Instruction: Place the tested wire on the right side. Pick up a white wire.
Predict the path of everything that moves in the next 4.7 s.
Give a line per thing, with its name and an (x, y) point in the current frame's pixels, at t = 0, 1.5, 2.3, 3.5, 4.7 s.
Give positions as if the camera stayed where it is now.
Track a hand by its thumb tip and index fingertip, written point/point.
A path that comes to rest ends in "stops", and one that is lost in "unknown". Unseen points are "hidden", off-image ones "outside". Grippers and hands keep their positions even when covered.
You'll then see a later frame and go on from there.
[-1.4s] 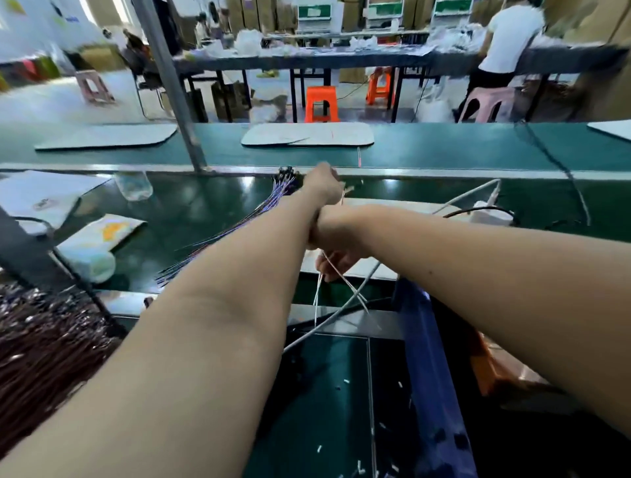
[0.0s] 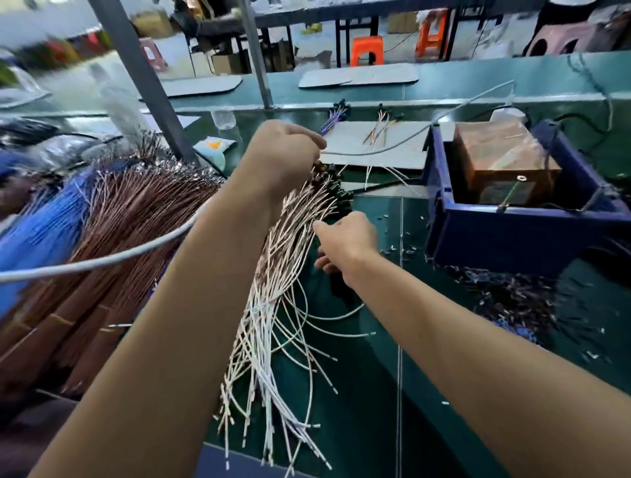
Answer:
white and brown wire with bulb: hidden (491, 236) (484, 259) (524, 293) (536, 308)
left hand: (308, 157)/(330, 152) (482, 119)/(522, 157) (468, 183)/(470, 217) (512, 292)/(510, 301) (527, 300)/(524, 321)
right hand: (320, 223)/(322, 245) (577, 235)/(575, 257) (516, 274)/(513, 279) (534, 298)/(545, 307) (551, 315)/(575, 329)

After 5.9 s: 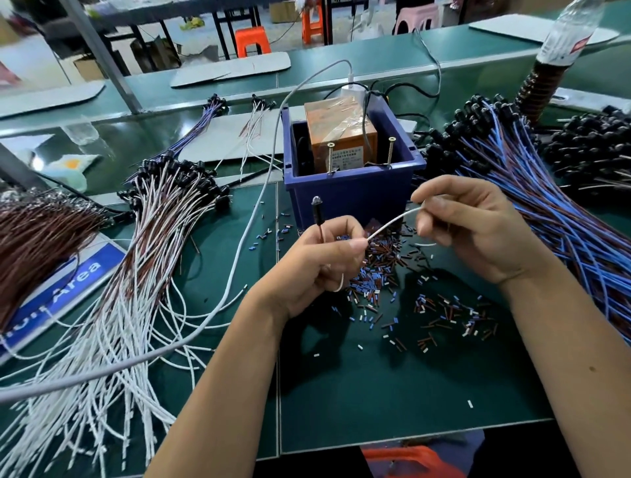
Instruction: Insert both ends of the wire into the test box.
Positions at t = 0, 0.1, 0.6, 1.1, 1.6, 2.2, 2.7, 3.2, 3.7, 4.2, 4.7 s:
white and brown wire with bulb: (373, 236) (372, 241) (378, 235) (386, 247) (384, 246) (384, 224) (355, 224) (351, 212) (348, 210) (577, 105) outside
left hand: (370, 249)/(353, 249) (381, 254)/(357, 251) (365, 224)/(381, 239) (366, 227)/(383, 246) (356, 216)/(379, 220) (352, 208)/(372, 214) (326, 192)/(317, 202) (306, 191)/(313, 190) (307, 189)/(312, 185) (514, 98)/(530, 107) outside
right hand: (431, 202)/(416, 200) (437, 197)/(423, 194) (469, 186)/(435, 168) (523, 145)/(512, 154) (372, 229)/(369, 253) (367, 237)/(368, 249) (432, 176)/(421, 178) (421, 168)/(411, 160) (425, 174)/(415, 165) outside outside

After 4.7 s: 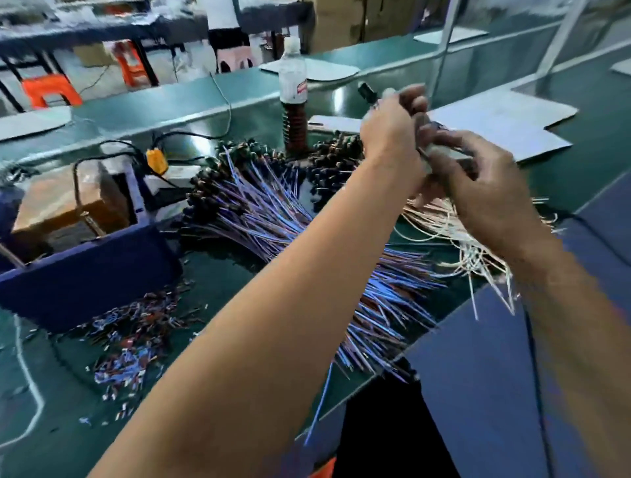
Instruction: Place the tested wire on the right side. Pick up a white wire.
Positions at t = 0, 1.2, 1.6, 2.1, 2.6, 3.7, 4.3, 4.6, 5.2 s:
white and brown wire with bulb: (422, 153) (400, 187) hidden hidden hidden hidden hidden hidden hidden
white and brown wire with bulb: hidden hidden hidden hidden hidden hidden hidden (99, 320) (138, 310)
left hand: (394, 103)/(421, 101) (374, 177)/(377, 187) (268, 213)/(278, 235) outside outside unknown
right hand: (430, 152)/(423, 147) (395, 215)/(418, 173) (353, 185)/(367, 163) outside/(28, 409) outside unknown

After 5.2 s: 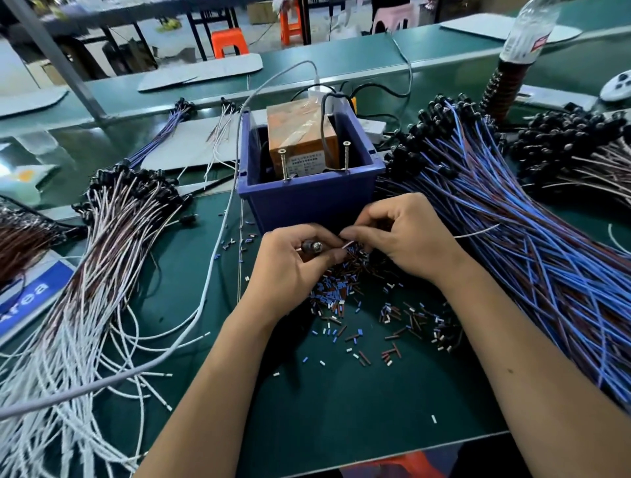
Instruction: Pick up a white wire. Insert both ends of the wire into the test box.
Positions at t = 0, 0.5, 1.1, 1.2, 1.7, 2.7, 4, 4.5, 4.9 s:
white and brown wire with bulb: (346, 245) (330, 238) (331, 226) (335, 223) (332, 319) (305, 330) (317, 296) (318, 298) (373, 308)
left hand: (343, 253)/(341, 247) (318, 238)/(320, 240) (319, 233)/(319, 237) (322, 234)/(323, 238) (322, 229)/(324, 231) (338, 244)/(342, 256) (268, 190)/(274, 192) (277, 188)/(282, 190) (359, 164)/(362, 166)
right hand: (341, 233)/(354, 242) (378, 221)/(365, 213) (462, 172)/(379, 151) (447, 160)/(380, 137) (364, 219)/(356, 252) (351, 211)/(347, 225) (377, 174)/(369, 175) (368, 172)/(359, 171) (429, 163)/(416, 160)

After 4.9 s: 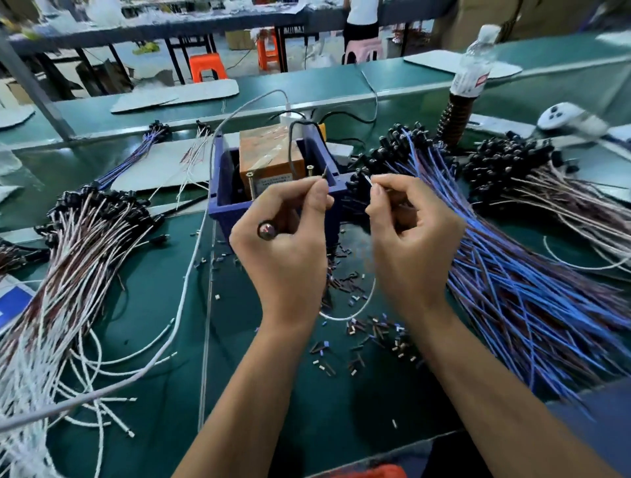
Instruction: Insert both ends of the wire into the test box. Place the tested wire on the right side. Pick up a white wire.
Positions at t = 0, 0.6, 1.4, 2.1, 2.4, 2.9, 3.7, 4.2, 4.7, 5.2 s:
white and brown wire with bulb: (337, 318) (628, 235) outside hidden hidden hidden hidden hidden hidden hidden
white and brown wire with bulb: hidden hidden hidden hidden hidden hidden hidden (133, 282) (125, 189) (295, 228)
left hand: (319, 186)/(323, 188) (628, 135)/outside (606, 113)/outside (573, 177)/(580, 183) (501, 141)/(492, 177) (205, 247)/(195, 275) (135, 255)/(132, 243) (152, 243)/(137, 249) unknown
right hand: (383, 185)/(372, 182) outside outside (566, 206)/(573, 193) (463, 208)/(465, 195) (184, 298)/(196, 307) (148, 286)/(132, 297) (157, 279)/(148, 283) (139, 210)/(118, 237) (315, 210)/(318, 229)

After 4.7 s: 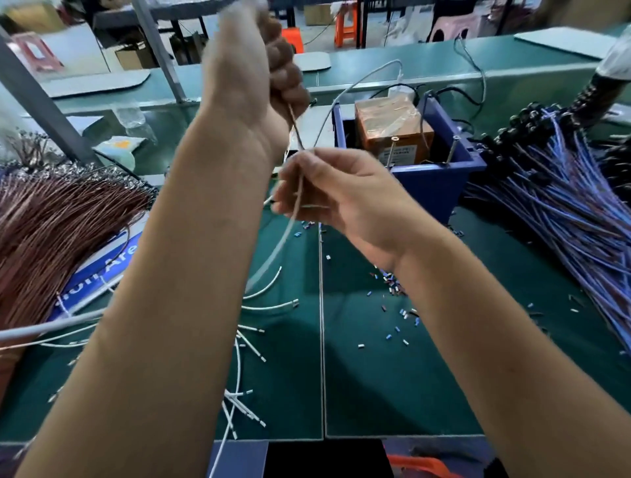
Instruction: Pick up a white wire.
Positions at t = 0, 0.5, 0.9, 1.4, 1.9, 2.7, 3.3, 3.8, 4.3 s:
white and brown wire with bulb: (298, 138) (436, 197) (437, 227) (437, 248) (423, 253) (413, 236) (429, 257) (435, 271) (427, 252)
right hand: (301, 160)/(285, 182) (453, 183)/(449, 204) (448, 213)/(444, 211) (451, 219)/(447, 220) (470, 256)/(457, 238) (455, 214)/(429, 236) (441, 239)/(432, 253) (480, 201)/(468, 215) (457, 214)/(437, 212)

